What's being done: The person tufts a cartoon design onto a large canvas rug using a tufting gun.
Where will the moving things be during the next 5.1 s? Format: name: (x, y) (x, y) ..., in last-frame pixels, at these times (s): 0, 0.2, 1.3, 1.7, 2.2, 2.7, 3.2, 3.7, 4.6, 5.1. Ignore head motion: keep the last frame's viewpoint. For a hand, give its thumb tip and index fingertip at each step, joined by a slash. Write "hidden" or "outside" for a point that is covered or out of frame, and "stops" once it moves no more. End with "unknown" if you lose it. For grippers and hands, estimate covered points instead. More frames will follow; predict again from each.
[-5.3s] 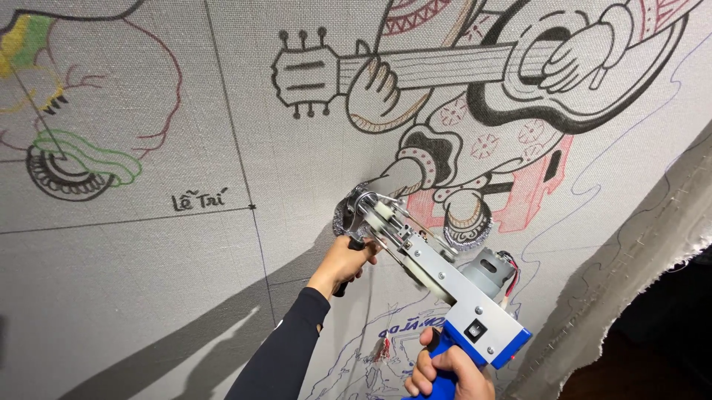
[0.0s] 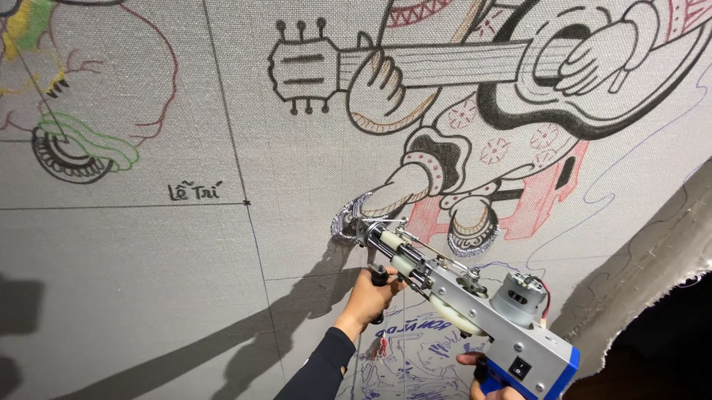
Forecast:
silver and blue tufting gun: (469, 309) (453, 301) (437, 294) (438, 295) (466, 311) (489, 351) (471, 310) (270, 247) (352, 302) (431, 310)
white yarn strand: (399, 328) (392, 314) (368, 313) (355, 321) (401, 332) (432, 382) (432, 368) (430, 387) outside (354, 374)
left hand: (406, 285)/(402, 278) (390, 267)/(390, 261) (386, 251)/(377, 257) (377, 253)/(378, 248) (403, 276)/(400, 274) (430, 330)/(425, 335) (393, 285)/(390, 290) (233, 268)/(230, 274) (298, 307)/(296, 310) (357, 302)/(359, 303)

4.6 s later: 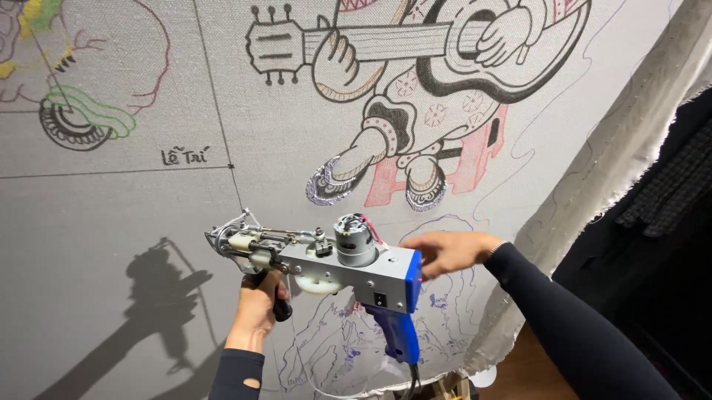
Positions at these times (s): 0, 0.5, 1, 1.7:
silver and blue tufting gun: (328, 264) (397, 261) (437, 263) (436, 255)
white yarn strand: (317, 383) (334, 325) (359, 290) (362, 277)
left hand: (279, 272)/(278, 275) (333, 263)/(335, 266) (365, 242)/(367, 248) (358, 239)/(358, 228)
right hand: (422, 282)/(399, 260) (434, 296)/(418, 296) (457, 314)/(448, 305) (452, 312)/(448, 301)

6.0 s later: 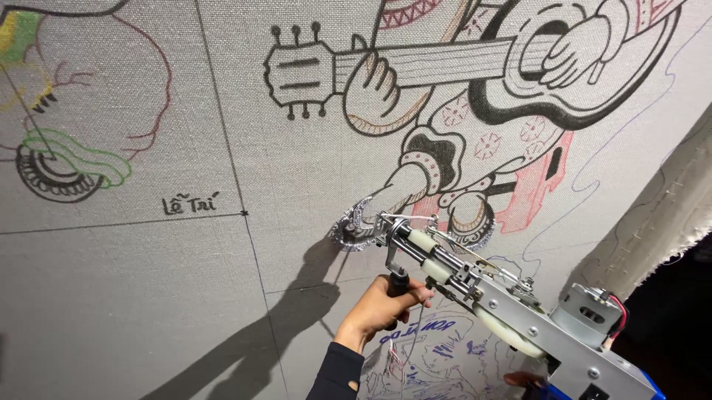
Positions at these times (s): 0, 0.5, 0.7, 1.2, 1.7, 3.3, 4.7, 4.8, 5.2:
silver and blue tufting gun: (517, 320) (509, 316) (498, 307) (497, 303) (459, 301) (545, 308) (358, 327) (358, 322) (335, 326)
white yarn strand: (415, 339) (408, 343) (403, 339) (401, 336) (391, 319) (435, 343) (336, 365) (328, 359) (315, 396)
left hand: (426, 291)/(426, 298) (416, 298)/(422, 301) (413, 297)/(415, 303) (411, 289)/(409, 292) (393, 267)/(393, 266) (458, 293)/(452, 283) (301, 335)/(297, 350) (301, 333)/(298, 347) (282, 337)/(280, 345)

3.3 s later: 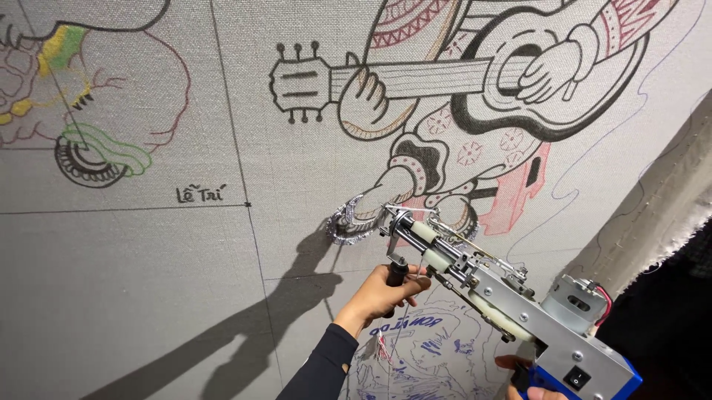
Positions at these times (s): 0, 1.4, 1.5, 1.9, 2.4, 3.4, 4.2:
silver and blue tufting gun: (514, 307) (343, 317) (344, 313) (323, 317) (298, 322) (372, 322) (423, 304)
white yarn strand: (405, 328) (323, 354) (316, 348) (303, 383) (298, 386) (331, 362) (348, 359)
left hand: (427, 283)/(425, 277) (292, 322)/(287, 335) (292, 320)/(288, 332) (274, 324)/(272, 330) (260, 328)/(260, 336) (319, 312)/(317, 324) (357, 304)/(359, 301)
right hand: (544, 388)/(511, 359) (355, 363)/(363, 352) (350, 391)/(342, 364) outside/(393, 385) (390, 311)/(391, 309) (510, 258)/(515, 257) (456, 346)/(442, 342)

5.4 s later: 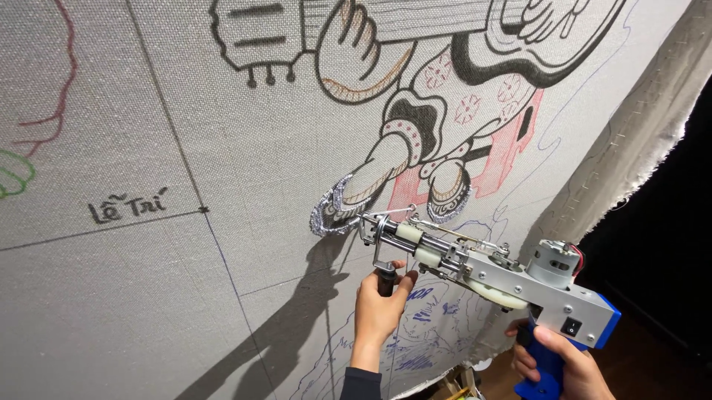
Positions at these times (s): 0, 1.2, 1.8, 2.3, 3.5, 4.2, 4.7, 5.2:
silver and blue tufting gun: (501, 280) (510, 276) (521, 260) (517, 255) (455, 262) (460, 259) (460, 257) (456, 254)
white yarn strand: (398, 331) (407, 329) (414, 328) (417, 326) (385, 301) (374, 297) stops
left hand: (411, 275)/(404, 267) (419, 265)/(414, 273) (431, 258)/(425, 263) (431, 253)/(428, 262) (383, 233)/(379, 231) (384, 232)/(374, 226) (381, 230)/(370, 226) (381, 233)/(370, 232)
right hand: (540, 330)/(511, 331) (547, 333)/(539, 319) (560, 326)/(561, 308) (555, 319)/(564, 301) (545, 283)/(527, 248) (541, 280)/(520, 245) (540, 278)/(517, 243) (537, 278)/(514, 241)

